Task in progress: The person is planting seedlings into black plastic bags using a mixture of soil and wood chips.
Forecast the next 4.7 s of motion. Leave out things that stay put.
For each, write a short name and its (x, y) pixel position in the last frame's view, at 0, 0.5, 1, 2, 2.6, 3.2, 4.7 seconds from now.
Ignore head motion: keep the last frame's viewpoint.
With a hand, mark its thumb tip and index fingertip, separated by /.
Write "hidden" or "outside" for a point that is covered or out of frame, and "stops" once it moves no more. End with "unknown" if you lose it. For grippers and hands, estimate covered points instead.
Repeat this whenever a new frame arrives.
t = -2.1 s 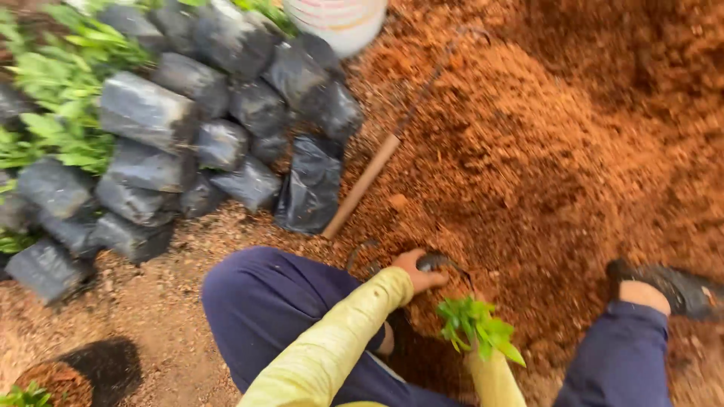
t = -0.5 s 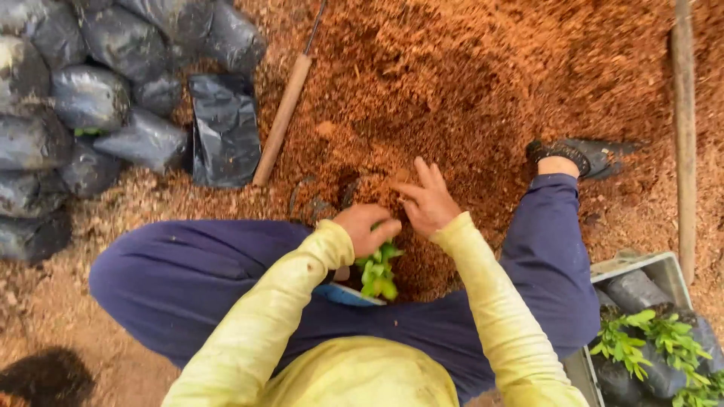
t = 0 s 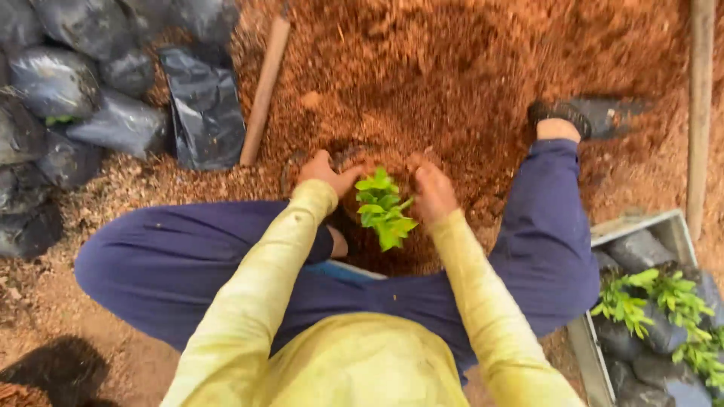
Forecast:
green leafy seedling: (384, 208) (391, 203) (396, 204) (372, 194) (373, 200) (382, 222) (373, 245)
left hand: (361, 178)/(332, 172) (359, 174)/(335, 162) (363, 176)/(342, 161) (357, 177)/(357, 163) (356, 175)/(329, 171) (366, 167)/(366, 165) (383, 206)/(379, 200)
right hand: (410, 183)/(405, 173) (403, 199)/(406, 188) (404, 213)/(402, 185) (398, 177)/(383, 157) (403, 194)/(403, 178) (386, 210)/(381, 183) (388, 185)/(382, 162)

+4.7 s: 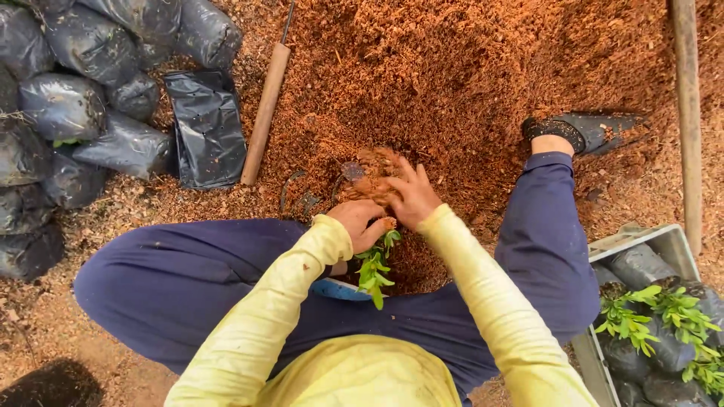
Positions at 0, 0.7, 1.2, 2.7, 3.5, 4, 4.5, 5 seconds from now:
green leafy seedling: (376, 263) (385, 220) (394, 228) (408, 227) (415, 224) (393, 273) (371, 259) (411, 233)
black plastic planting bag: (371, 203) (383, 198) (380, 200) (383, 203) (375, 203) (373, 208) (376, 209) (393, 203)
left hand: (387, 223)/(382, 217) (360, 194)/(330, 179) (363, 183)/(344, 171) (365, 175)/(363, 164) (257, 115)/(223, 112) (415, 235)/(406, 224) (390, 224)/(382, 220) (378, 198)/(352, 178)
right hand: (391, 201)/(385, 178) (417, 204)/(415, 181) (399, 202)/(400, 173) (412, 200)/(405, 176) (395, 146)/(367, 141) (414, 209)/(409, 185) (406, 212)/(392, 189) (429, 207)/(421, 193)

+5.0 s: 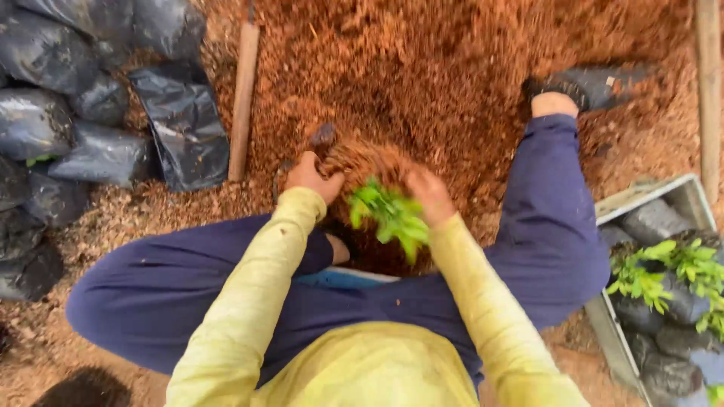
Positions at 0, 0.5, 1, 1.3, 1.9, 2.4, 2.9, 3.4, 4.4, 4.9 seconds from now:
green leafy seedling: (388, 215) (389, 227) (377, 192) (318, 179) (361, 199) (348, 187) (367, 191) (343, 180) stops
black plastic planting bag: (364, 187) (358, 195) (373, 195) (360, 195) (336, 195) (329, 185) (330, 183) stops
left hand: (350, 184)/(321, 168) (346, 175)/(314, 166) (343, 162)/(335, 152) (379, 155)/(365, 144) (312, 182)/(301, 171) (337, 206)/(305, 188) (330, 209)/(300, 182) (305, 184)/(284, 155) outside unknown
right hand: (401, 186)/(393, 173) (397, 174)/(392, 174) (404, 198)/(404, 192) (344, 195)/(343, 165) (370, 197)/(367, 189) (363, 211)/(372, 178) (366, 202)/(373, 182) (389, 181)/(391, 160) (434, 191)/(444, 171) (426, 184)/(435, 162)

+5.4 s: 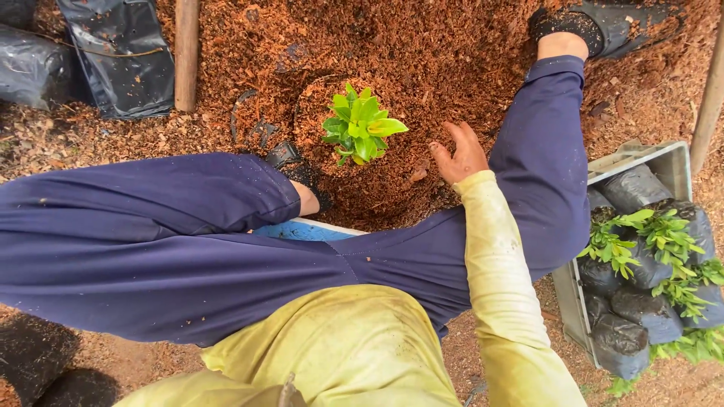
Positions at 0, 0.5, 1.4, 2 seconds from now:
green leafy seedling: (361, 124) (361, 124) (347, 147) (345, 193)
black plastic planting bag: (339, 122) (339, 122) (323, 129) (327, 130)
right hand: (434, 145)/(448, 121) (387, 126)/(368, 100) (377, 100)/(351, 105) (377, 148)/(378, 130)

